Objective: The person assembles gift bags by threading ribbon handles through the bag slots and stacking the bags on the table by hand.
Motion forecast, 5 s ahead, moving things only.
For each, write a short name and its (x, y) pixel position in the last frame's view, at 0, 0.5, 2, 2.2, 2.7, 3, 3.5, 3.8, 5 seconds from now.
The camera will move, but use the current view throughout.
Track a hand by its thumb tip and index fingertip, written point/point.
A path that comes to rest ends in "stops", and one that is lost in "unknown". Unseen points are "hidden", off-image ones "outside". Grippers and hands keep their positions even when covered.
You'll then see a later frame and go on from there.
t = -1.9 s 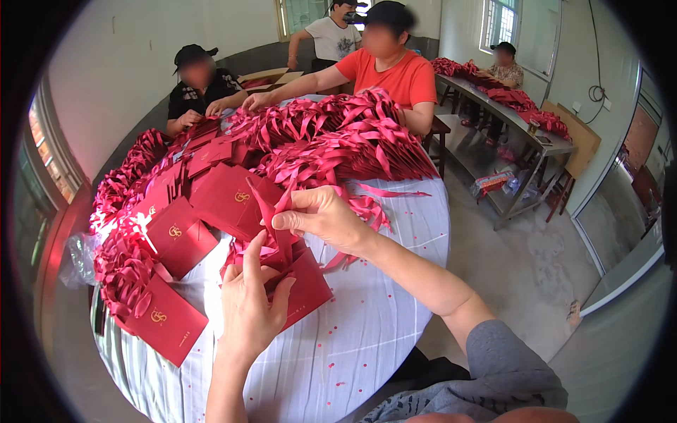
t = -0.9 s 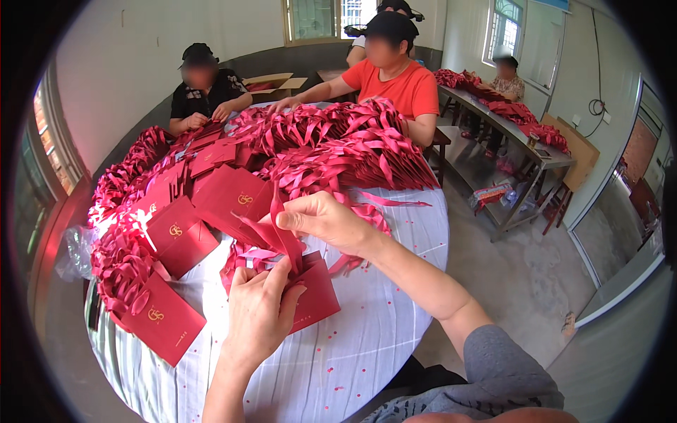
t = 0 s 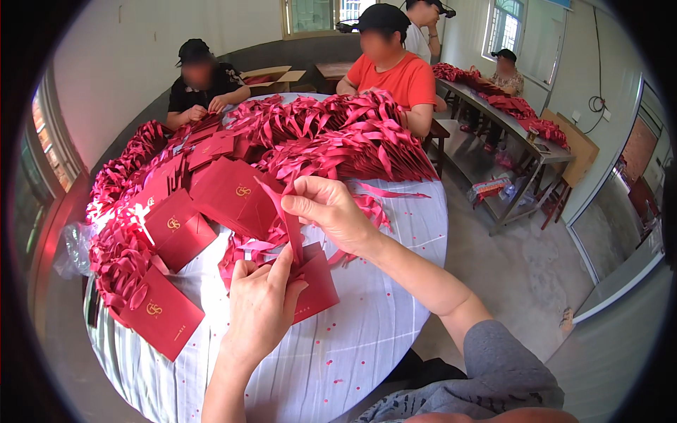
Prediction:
red gift bag with gold logo: (309, 283) (310, 284) (302, 288) (302, 288) (280, 291) (291, 300) (294, 317) (301, 334) (308, 329)
crimson satin ribbon handle: (288, 217) (292, 215) (278, 240) (285, 223) (276, 281) (283, 287) (279, 300) (277, 309) (279, 299)
left hand: (300, 285)/(290, 249) (300, 283)/(294, 249) (296, 277)/(286, 249) (295, 281)/(280, 236) (219, 253)/(214, 237) (225, 274)/(235, 300) (231, 274)/(242, 269) (223, 277)/(242, 287) (241, 300)/(265, 312)
right hand: (285, 204)/(284, 204) (290, 193)/(290, 194) (288, 241)/(290, 243) (289, 251)/(290, 258) (281, 245)/(272, 244) (283, 248)/(276, 249) unknown

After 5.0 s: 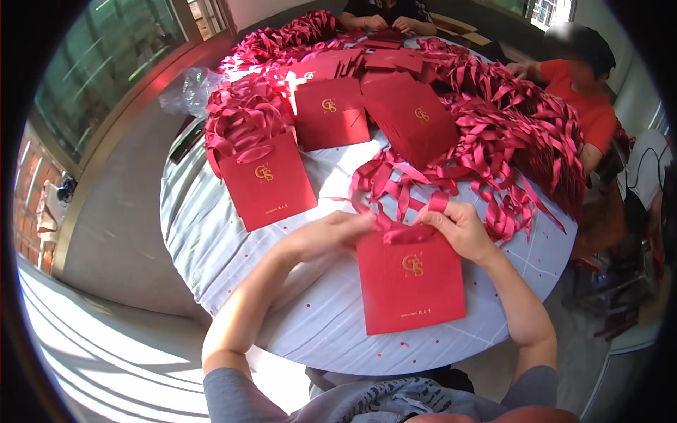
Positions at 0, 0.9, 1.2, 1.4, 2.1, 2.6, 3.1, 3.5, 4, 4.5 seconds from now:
red gift bag with gold logo: (411, 279) (393, 288) (396, 280) (400, 280) (398, 276) (402, 278) (398, 278) (400, 280) (367, 242) (254, 210)
crimson satin ribbon handle: (404, 235) (392, 246) (392, 237) (386, 232) (383, 224) (385, 225) (381, 227) (385, 229) (322, 209) (239, 180)
left hand: (369, 214)/(379, 238) (369, 215)/(374, 227) (365, 213)/(373, 222) (359, 214)/(368, 214) (359, 238)/(367, 221) (363, 239)/(370, 228) (355, 230)/(362, 222) (369, 218)/(370, 203) (315, 181)/(326, 180) (215, 170)/(211, 162)
right hand: (423, 216)/(418, 225) (406, 238)/(403, 233) (410, 214)/(403, 221) (394, 238)/(402, 229) (394, 221)/(394, 219) (401, 213)/(402, 220) (399, 219)/(410, 226) (394, 224)/(407, 231) (398, 201)/(401, 203) (304, 149)/(310, 143)

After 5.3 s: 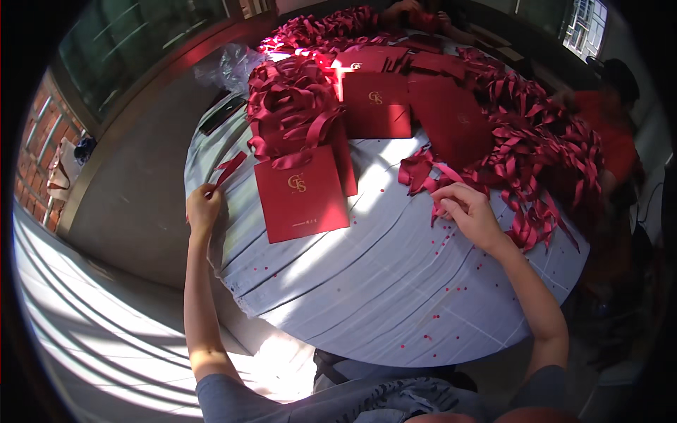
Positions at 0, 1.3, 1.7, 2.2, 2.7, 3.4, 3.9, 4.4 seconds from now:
red gift bag with gold logo: (376, 105) (376, 105) (369, 112) (394, 51) (439, 234) (427, 225) (428, 183) (449, 230)
crimson satin ribbon handle: hidden (484, 213) (483, 220) (479, 225) (455, 265) (455, 262) (520, 238) (487, 282)
left hand: (217, 187)/(214, 186) (394, 118)/(403, 112) (363, 95)/(364, 80) (376, 52)/(375, 43) (426, 225)/(438, 211) (390, 205)/(409, 196) (386, 184)/(398, 166) (415, 210)/(425, 195)
right hand: (446, 200)/(437, 197) (514, 167)/(507, 159) (494, 173)/(484, 175) (494, 173)/(483, 173) (476, 222)/(480, 203) (474, 217)/(474, 201) (531, 194)/(516, 187) (470, 213)/(463, 211)

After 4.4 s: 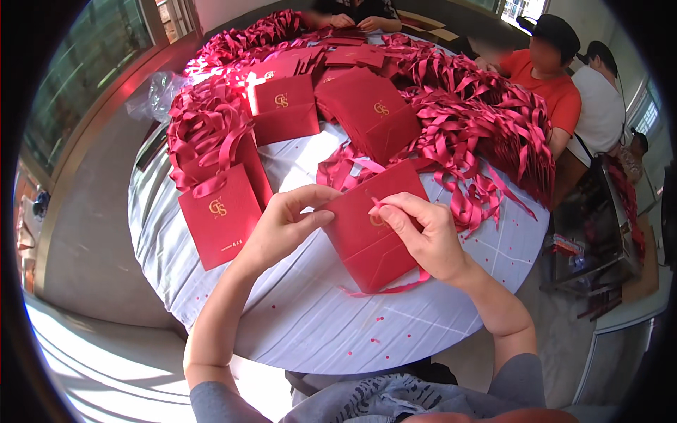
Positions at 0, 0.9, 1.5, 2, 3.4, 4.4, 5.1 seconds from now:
red gift bag with gold logo: (376, 227) (382, 224) (389, 230) (371, 233) (378, 225) (362, 220) (341, 218)
crimson satin ribbon handle: (419, 278) (392, 241) (401, 247) (358, 296) (387, 255) (373, 231) (357, 187)
left hand: (330, 215)/(340, 197) (343, 229)/(352, 208) (352, 239)/(362, 216) (346, 241)/(363, 220) (351, 241)/(355, 224) (335, 222)/(341, 204) (297, 192)/(297, 184)
right hand: (384, 209)/(379, 208) (368, 231)/(375, 234) (372, 240)/(385, 248) (372, 236)/(385, 214) (338, 182)/(344, 182) (340, 131)/(344, 125) (403, 186)/(396, 190)

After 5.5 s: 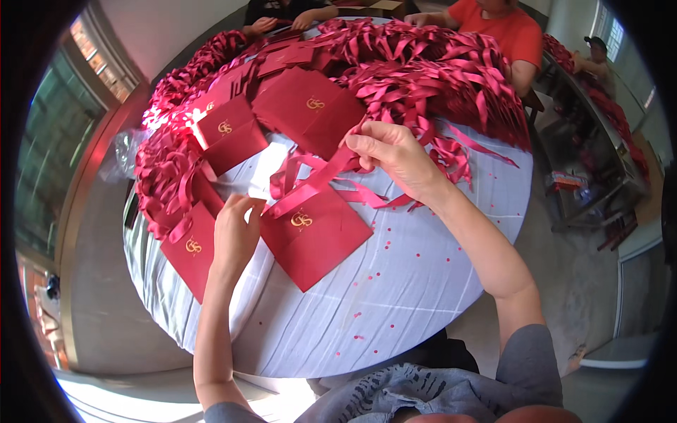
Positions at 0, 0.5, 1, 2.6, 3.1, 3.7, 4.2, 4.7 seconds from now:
red gift bag with gold logo: (311, 231) (317, 226) (322, 222) (337, 208) (350, 212) (336, 218) (339, 206) (323, 203)
crimson satin ribbon handle: (312, 185) (320, 208) (341, 219) (340, 216) (363, 210) (330, 204) (322, 185) (311, 152)
left hand: (262, 209)/(263, 204) (296, 189)/(296, 185) (306, 184)/(312, 173) (323, 196)/(330, 171) (335, 208)/(334, 181) (318, 202)/(319, 190) (319, 197)/(320, 185) (301, 185)/(299, 172)
right hand: (354, 141)/(345, 145) (338, 166)/(331, 170) (339, 185)/(346, 188) (346, 186)/(355, 163) (346, 190)/(354, 186) (324, 179)/(335, 179) (309, 140)/(311, 154) (343, 100)/(346, 108)

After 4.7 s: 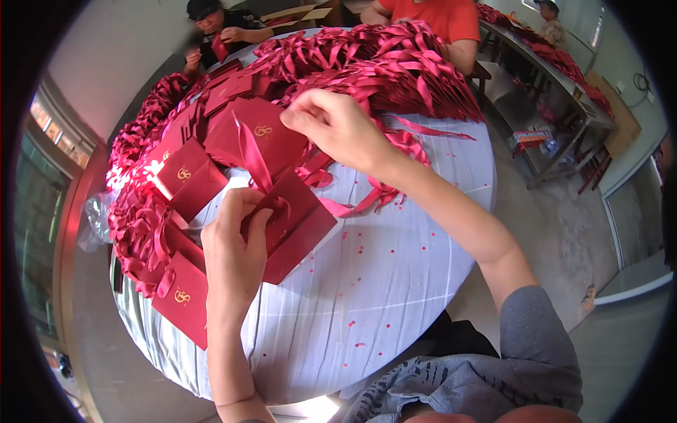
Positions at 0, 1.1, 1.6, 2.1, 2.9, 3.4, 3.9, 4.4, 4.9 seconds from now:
red gift bag with gold logo: (286, 226) (265, 237) (305, 225) (311, 223) (307, 227) (310, 229) (314, 237) (308, 262) (319, 271)
crimson satin ribbon handle: (262, 180) (271, 217) (280, 193) (292, 179) (307, 203) (315, 215) (308, 217) (296, 216) (286, 230)
left hand: (261, 214)/(255, 202) (242, 209)/(246, 197) (313, 231)/(289, 213) (307, 227)/(291, 217) (293, 225)/(282, 213) (232, 203)/(238, 236) (258, 196)/(261, 201) (248, 199)/(247, 202) (253, 213)/(253, 205)
right hand: (280, 121)/(285, 127) (284, 210)/(270, 209) (298, 183)/(309, 174) (294, 176)/(283, 174) (296, 189)/(282, 188) (310, 160)/(299, 164) (306, 171)/(297, 176) (303, 198)/(295, 201) (294, 200)/(300, 204)

